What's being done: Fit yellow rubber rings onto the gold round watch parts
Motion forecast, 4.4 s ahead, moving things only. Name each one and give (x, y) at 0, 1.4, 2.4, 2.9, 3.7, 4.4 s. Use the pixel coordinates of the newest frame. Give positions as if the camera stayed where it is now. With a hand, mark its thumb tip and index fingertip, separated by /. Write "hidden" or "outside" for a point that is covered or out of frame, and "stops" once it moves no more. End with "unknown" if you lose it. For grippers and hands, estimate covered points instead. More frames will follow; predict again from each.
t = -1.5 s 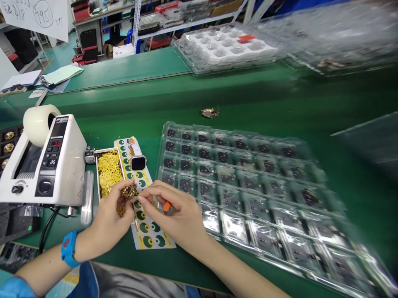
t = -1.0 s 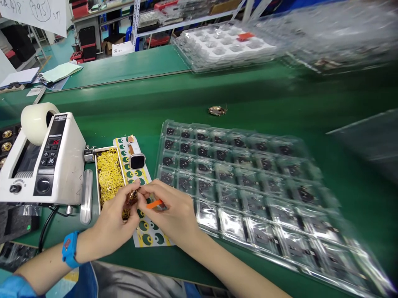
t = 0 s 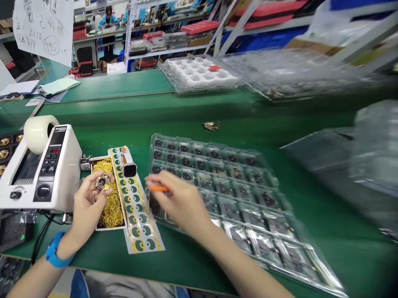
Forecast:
orange plastic pry stick: (160, 189) (261, 196) (193, 191) (155, 188) (150, 198) (140, 195)
gold round watch case: (103, 182) (102, 184) (119, 192) (125, 195) stops
left hand: (109, 189)/(103, 174) (105, 186)/(100, 173) (120, 198)/(120, 181) (127, 204)/(129, 183) (134, 205)/(130, 190) (131, 196)/(124, 192)
right hand: (155, 183)/(146, 185) (258, 198)/(242, 200) unknown

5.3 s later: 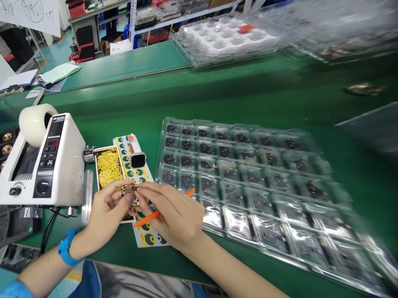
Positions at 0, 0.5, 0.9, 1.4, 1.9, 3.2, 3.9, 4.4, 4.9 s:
orange plastic pry stick: (163, 209) (161, 210) (161, 209) (158, 206) (169, 210) (167, 203) (153, 219) hidden hidden
gold round watch case: (130, 195) (129, 196) (128, 195) (127, 193) (126, 200) (121, 192) (133, 205) hidden hidden
left hand: (138, 194)/(135, 184) (135, 200)/(138, 188) (133, 200)/(137, 189) (135, 196)/(134, 188) (131, 196)/(124, 194) (127, 192)/(132, 195) (132, 209)/(136, 198) (27, 227)/(54, 218) (25, 215)/(36, 228)
right hand: (140, 192)/(136, 192) (139, 195)/(135, 196) (138, 194)/(136, 194) (137, 193)/(133, 194) (146, 194)/(138, 195) (136, 192)/(145, 215) (129, 207)/(143, 216) unknown

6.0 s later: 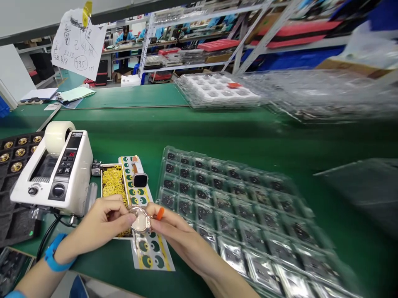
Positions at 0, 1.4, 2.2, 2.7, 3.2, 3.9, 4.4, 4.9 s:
orange plastic pry stick: (160, 214) (155, 218) (161, 215) (149, 207) (154, 144) (191, 150) (186, 190) (177, 217)
gold round watch case: (140, 220) (129, 243) (128, 225) (129, 237) (137, 153) (156, 147) stops
gold round watch case: (16, 166) (16, 166) (16, 166) (16, 166) (16, 166) (17, 168) (129, 210) (126, 193)
left hand: (134, 214)/(124, 230) (155, 258)/(157, 233) (131, 199)/(131, 196) (134, 208)/(132, 201) (44, 239)/(41, 227) (20, 159)/(15, 164) (121, 206)/(128, 200) (127, 194)/(127, 181)
right hand: (149, 215)/(152, 228) (145, 229)/(133, 228) (148, 202)/(147, 218) (134, 205)/(132, 207) (149, 149)/(148, 149) (182, 153)/(180, 158) (193, 174)/(168, 184) (159, 210)/(153, 215)

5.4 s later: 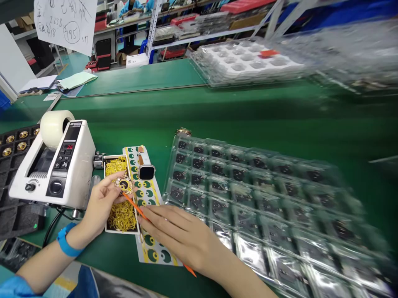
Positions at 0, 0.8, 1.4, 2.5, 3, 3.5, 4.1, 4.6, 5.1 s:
orange plastic pry stick: (155, 231) (157, 235) (206, 221) (161, 216) (193, 233) (165, 227) (363, 235) (220, 216) (163, 227)
gold round watch case: (124, 185) (134, 195) (136, 211) (141, 216) (132, 194) (119, 189) (120, 191) (131, 199) (138, 202)
left hand: (126, 185)/(125, 173) (135, 196)/(137, 179) (144, 212)/(142, 203) (144, 220)/(155, 197) (134, 203)/(137, 185) (116, 181)/(116, 181) (118, 183)/(119, 182) (144, 206)/(142, 211) (143, 202)/(141, 214)
right hand: (157, 230)/(137, 225) (153, 226)/(137, 215) (193, 209)/(170, 207) (156, 208)/(151, 213) (163, 214)/(167, 228) (153, 213)/(145, 216) (344, 225)/(379, 228) (227, 203)/(204, 198) (156, 214)/(137, 207)

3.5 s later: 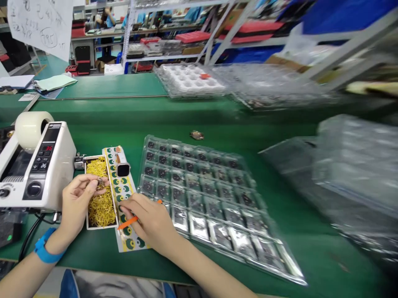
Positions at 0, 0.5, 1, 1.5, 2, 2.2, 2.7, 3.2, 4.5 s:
orange plastic pry stick: (139, 215) (258, 202) (179, 200) (138, 215) (142, 230) (144, 231) (154, 194) (147, 193) (137, 210)
gold round watch case: (99, 185) (101, 187) (112, 193) (118, 195) (122, 202) (121, 204) (119, 194) (122, 197) (118, 200)
small dark round watch module: hidden hidden hidden (119, 202) (119, 215) (118, 217) (126, 193) (122, 198) hidden
left hand: (97, 179)/(97, 179) (99, 180)/(100, 180) (121, 198)/(120, 204) (120, 195)/(119, 207) (126, 205)/(114, 218) (125, 206)/(114, 219) (121, 203)/(123, 179) (121, 204)/(127, 186) (114, 200)/(119, 203)
right hand: (130, 205)/(123, 208) (248, 196)/(265, 196) (183, 189)/(168, 188) (132, 204)/(116, 201) (132, 220)/(119, 215) (132, 220)/(119, 216) (132, 191)/(129, 197) (129, 194)/(129, 204) (126, 200)/(125, 199)

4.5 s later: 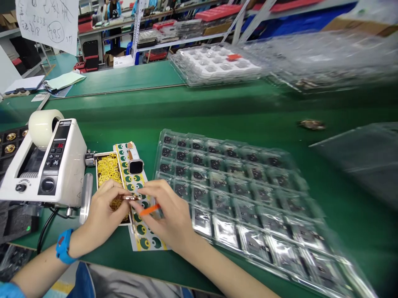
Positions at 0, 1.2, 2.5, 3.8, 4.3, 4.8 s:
orange plastic pry stick: (151, 209) (159, 212) (172, 210) (157, 211) (171, 215) (170, 211)
gold round watch case: (130, 198) (128, 203) (122, 201) (128, 198) (143, 186) (140, 190)
left hand: (126, 199)/(131, 201) (133, 206)/(135, 195) (131, 197)/(123, 197) (123, 195)/(133, 193) (75, 216)/(86, 213) (34, 225)/(41, 232)
right hand: (139, 199)/(138, 198) (140, 202)/(134, 200) (152, 194)/(143, 195) (133, 197)/(143, 216) (144, 205)/(148, 205) (147, 204)/(148, 205)

